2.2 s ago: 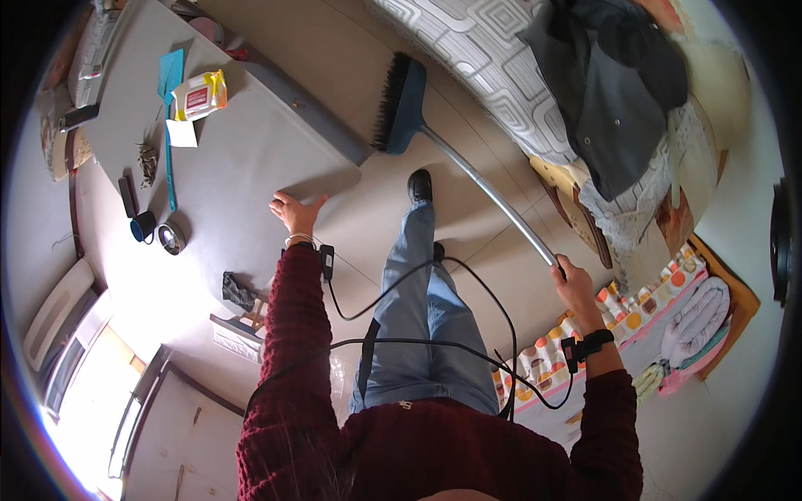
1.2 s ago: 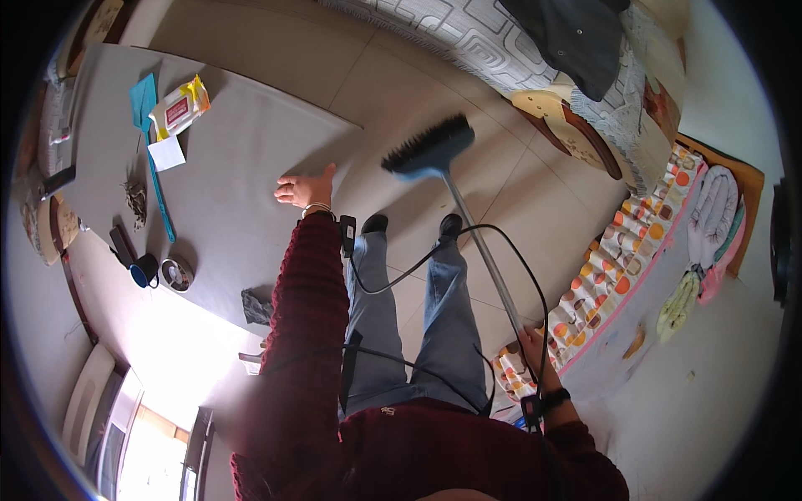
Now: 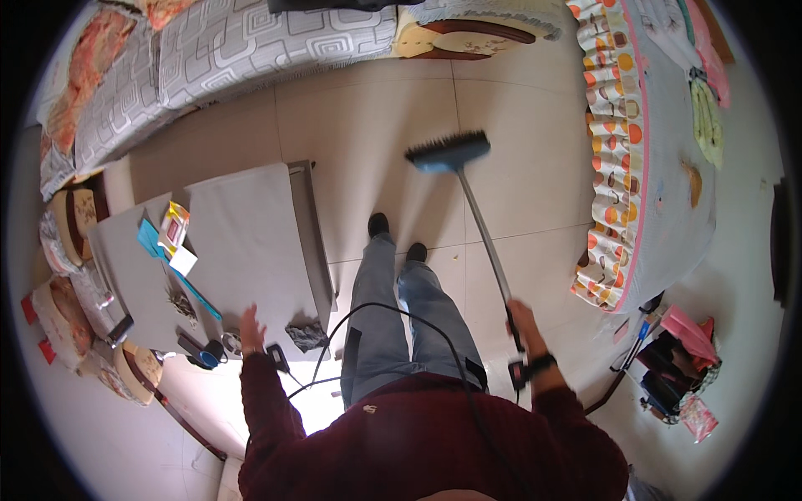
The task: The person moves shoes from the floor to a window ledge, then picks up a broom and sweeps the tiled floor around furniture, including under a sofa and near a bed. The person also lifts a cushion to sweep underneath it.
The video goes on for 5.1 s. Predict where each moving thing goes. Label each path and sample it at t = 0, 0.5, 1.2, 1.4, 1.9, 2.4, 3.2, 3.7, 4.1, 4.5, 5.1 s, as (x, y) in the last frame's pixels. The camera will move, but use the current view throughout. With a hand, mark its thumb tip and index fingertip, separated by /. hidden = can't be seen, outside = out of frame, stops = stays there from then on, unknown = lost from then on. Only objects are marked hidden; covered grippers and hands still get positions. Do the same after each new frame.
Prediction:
blue broom with metal handle: (476, 213) (477, 163) (536, 112) (543, 122) (570, 217) (570, 49) (569, 44) (588, 63) (599, 19) outside (613, 47)
left hand: (251, 308)/(247, 305) (253, 371)/(250, 366) (254, 321)/(251, 317) (255, 299)/(253, 308) (410, 72)/(387, 63) outside outside (525, 1)/outside (522, 3)/outside (523, 3)/outside (532, 0)/outside
right hand: (510, 298)/(505, 307) (505, 229)/(502, 250) (555, 181)/(550, 187) (559, 185)/(554, 190) (574, 283)/(566, 289) (590, 110)/(588, 115) (599, 101)/(596, 105) (618, 109)/(614, 116) (616, 58)/(611, 60) (594, 22)/(593, 29) (654, 97)/(652, 102)

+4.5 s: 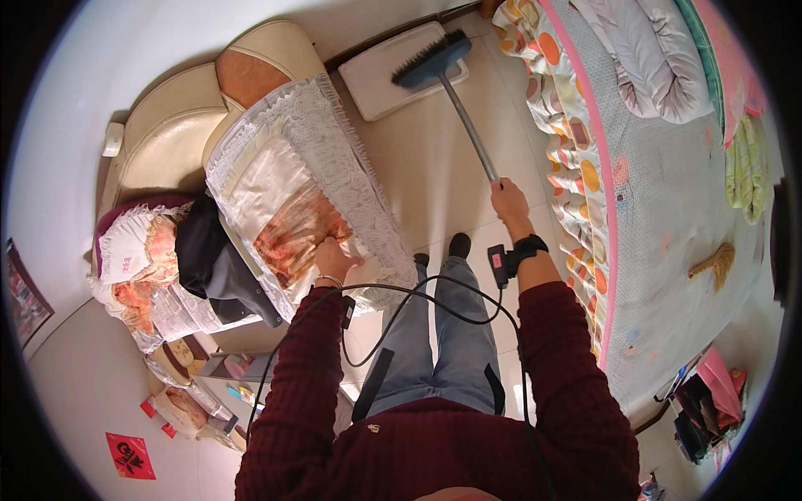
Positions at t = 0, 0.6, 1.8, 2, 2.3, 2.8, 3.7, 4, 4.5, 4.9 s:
blue broom with metal handle: (461, 110) (546, 194) (541, 234) (539, 230) (537, 233) (536, 228) (476, 159) (453, 140) (512, 184) (509, 110)
off-white rectangular cushion: (393, 73) (393, 73) (404, 87) (418, 83) (404, 73) (429, 105) (387, 67) (375, 65) (374, 73) (391, 91)
left hand: (361, 261)/(336, 248) (363, 262)/(346, 253) (391, 125)/(389, 121) (412, 122)/(408, 115) (408, 127)/(408, 122) (393, 138)/(403, 135) (367, 123)/(359, 110) (360, 118)/(351, 107) (362, 120)/(352, 110) (380, 119)/(375, 115)
right hand: (496, 182)/(499, 189) (585, 308)/(586, 306) (556, 353)/(559, 364) (553, 354)/(557, 362) (552, 354)/(556, 362) (555, 341)/(560, 350) (545, 255)/(554, 265) (499, 180)/(509, 186) (557, 291)/(564, 303) (543, 195)/(547, 211)

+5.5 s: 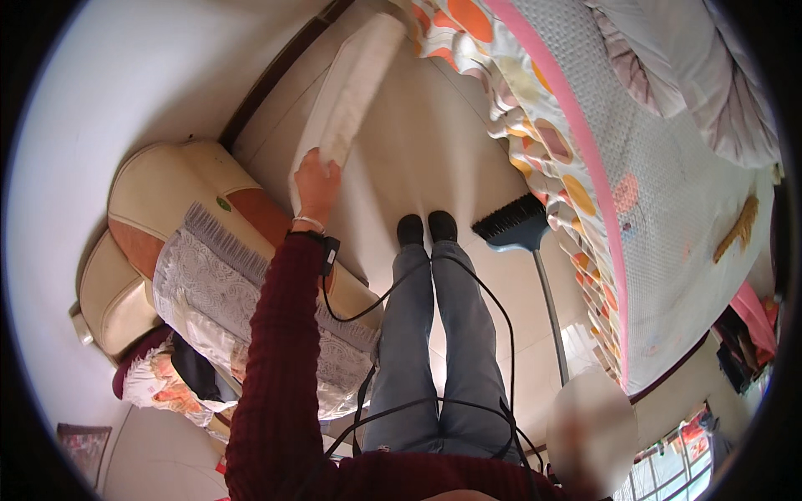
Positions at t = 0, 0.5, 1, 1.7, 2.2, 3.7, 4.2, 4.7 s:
blue broom with metal handle: (548, 291) (548, 285) (545, 293) (510, 231) (505, 330) (502, 271) (529, 305) (494, 397)
off-white rectangular cushion: (347, 100) (329, 92) stops
left hand: (331, 160)/(322, 151) (306, 215)/(294, 196) (310, 369)/(291, 369) (321, 349)/(294, 347) (321, 348)/(295, 344) (322, 375)/(297, 372) (315, 362)/(290, 356) (309, 351)/(283, 337)
right hand: (569, 411)/(573, 424) (567, 411)/(569, 424) (577, 405)/(576, 419) (547, 310)/(547, 328) (527, 417)/(527, 427) (506, 324)/(508, 322) (505, 357)/(493, 363) (467, 445)/(458, 448)

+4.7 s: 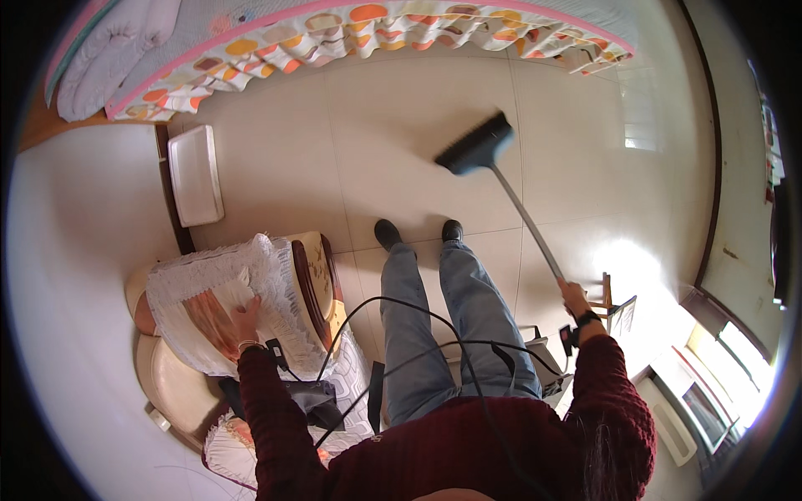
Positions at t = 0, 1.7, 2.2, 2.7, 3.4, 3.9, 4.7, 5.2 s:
blue broom with metal handle: (515, 200) (527, 115) (512, 95) (550, 72) (531, 52) (481, 37) (396, 71) (456, 89)
left hand: (257, 297)/(242, 304) (297, 302)/(298, 299) (368, 132)/(366, 142) (464, 92)/(457, 117) (359, 59)/(378, 71) (307, 35)/(333, 55) (318, 79)/(347, 85) (244, 234)/(263, 227)
right hand: (560, 279)/(561, 295) (572, 204)/(572, 202) (568, 167)/(568, 173) (677, 199)/(671, 174) (723, 128)/(732, 117) (700, 154)/(703, 149) (655, 149)/(658, 146) (532, 133)/(542, 149)

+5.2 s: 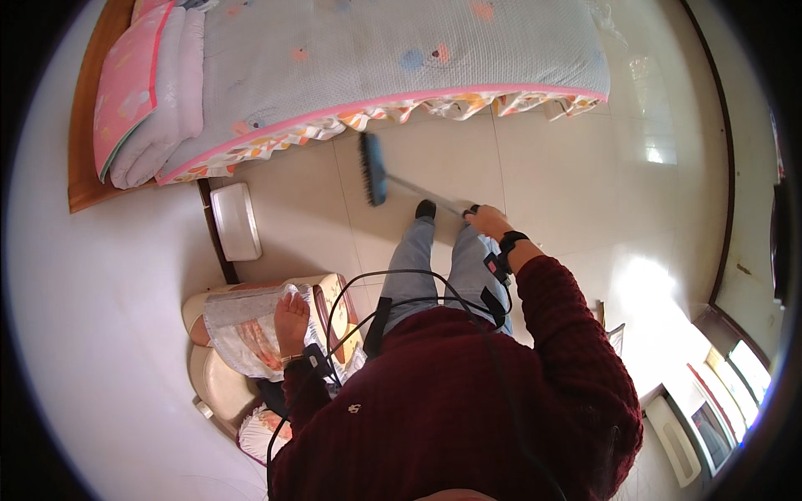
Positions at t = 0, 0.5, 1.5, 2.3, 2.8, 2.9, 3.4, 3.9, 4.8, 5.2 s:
blue broom with metal handle: (411, 188) (541, 221) (603, 216) (627, 172) (652, 114) (641, 81) (633, 84) (678, 143) (659, 81) (690, 93)
left hand: (278, 298)/(288, 293) (251, 273)/(261, 287) (417, 122)/(427, 159) outside/(543, 6) outside outside (624, 4)/(643, 22) (650, 4)/(664, 19) outside outside
right hand: (469, 218)/(482, 227) (558, 277)/(563, 293) (604, 269)/(600, 275) (638, 226)/(636, 232) (664, 168)/(660, 175) (657, 135)/(654, 141) (662, 132)/(661, 133) (697, 189)/(695, 192) (691, 120)/(690, 128) (708, 125)/(704, 130)

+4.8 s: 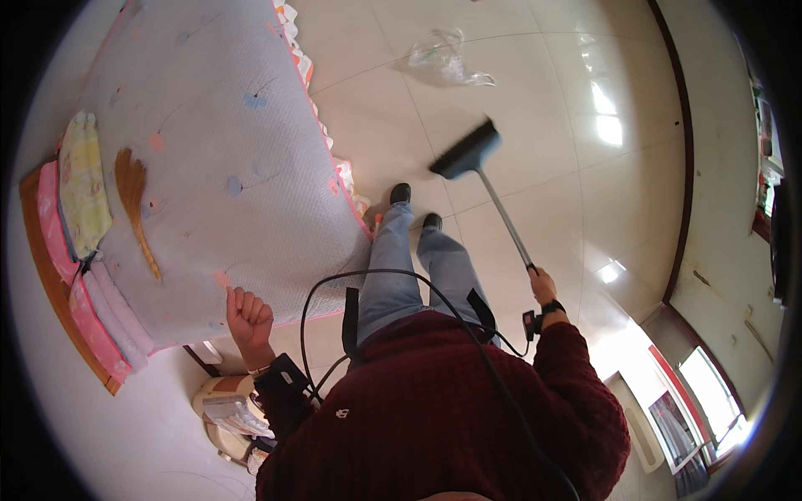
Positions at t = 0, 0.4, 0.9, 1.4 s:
blue broom with metal handle: (495, 200) (561, 200) (536, 89) (523, 122)
left hand: (227, 288)/(237, 308) (233, 232)/(243, 255) (343, 82)/(343, 99) (451, 64)/(448, 63)
right hand: (531, 268)/(532, 272) (569, 266)/(561, 271) (563, 162)/(557, 166) (546, 205)/(540, 210)

